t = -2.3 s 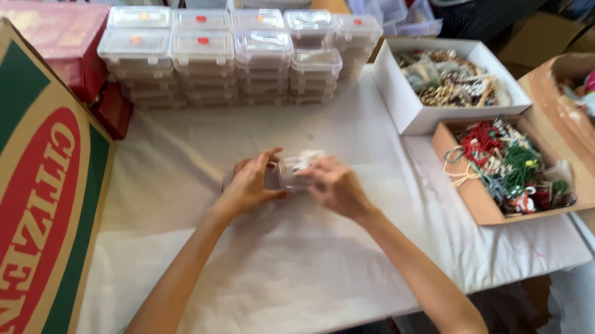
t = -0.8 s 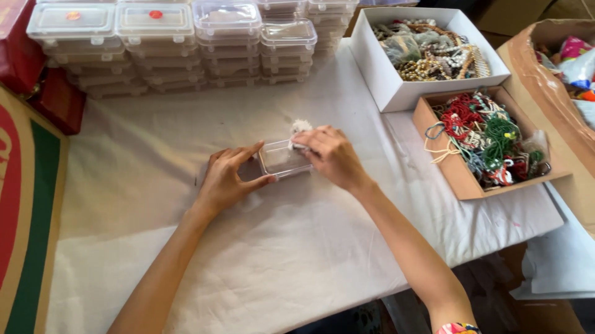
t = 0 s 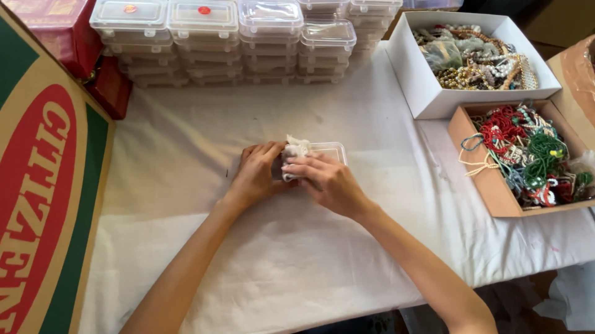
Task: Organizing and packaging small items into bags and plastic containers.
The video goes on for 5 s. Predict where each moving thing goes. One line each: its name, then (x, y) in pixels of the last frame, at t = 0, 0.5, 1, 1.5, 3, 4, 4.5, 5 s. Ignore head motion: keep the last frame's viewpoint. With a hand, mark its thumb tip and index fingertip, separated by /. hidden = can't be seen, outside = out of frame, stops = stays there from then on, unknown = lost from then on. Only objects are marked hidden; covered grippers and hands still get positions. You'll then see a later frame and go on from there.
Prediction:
white wiping cloth: (296, 156) (314, 156) (329, 154) (330, 138) (315, 150) (315, 146) (299, 159) (301, 157)
right hand: (302, 179)/(290, 169) (319, 173)/(310, 168) (341, 159)/(331, 159) (319, 162)/(316, 144) (320, 167)/(316, 157) (319, 159)/(314, 150) (308, 185)/(295, 170) (309, 179)/(299, 164)

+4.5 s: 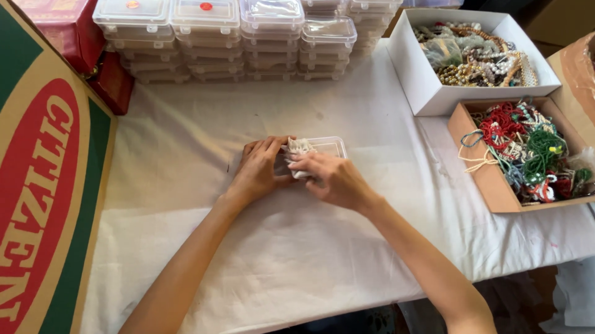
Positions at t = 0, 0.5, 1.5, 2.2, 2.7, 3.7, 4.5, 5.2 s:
small clear plastic container: (320, 155) (319, 155) (314, 157) (311, 157) (312, 158) (316, 156) (309, 146) (331, 25)
white wiping cloth: (300, 155) (305, 153) (296, 149) (325, 148) (333, 142) (305, 167) (372, 131) (372, 131)
left hand: (296, 181)/(292, 138) (297, 182)/(291, 138) (297, 182)/(288, 132) (301, 183)/(290, 139) (302, 184)/(290, 138) (296, 183)/(292, 138) (296, 165)/(282, 133) (289, 163)/(282, 126)
right hand: (309, 180)/(295, 166) (309, 175)/(300, 160) (300, 172)/(289, 146) (335, 164)/(320, 152) (339, 155)/(329, 145) (318, 185)/(301, 176) (314, 167)/(307, 149) (332, 49)/(330, 28)

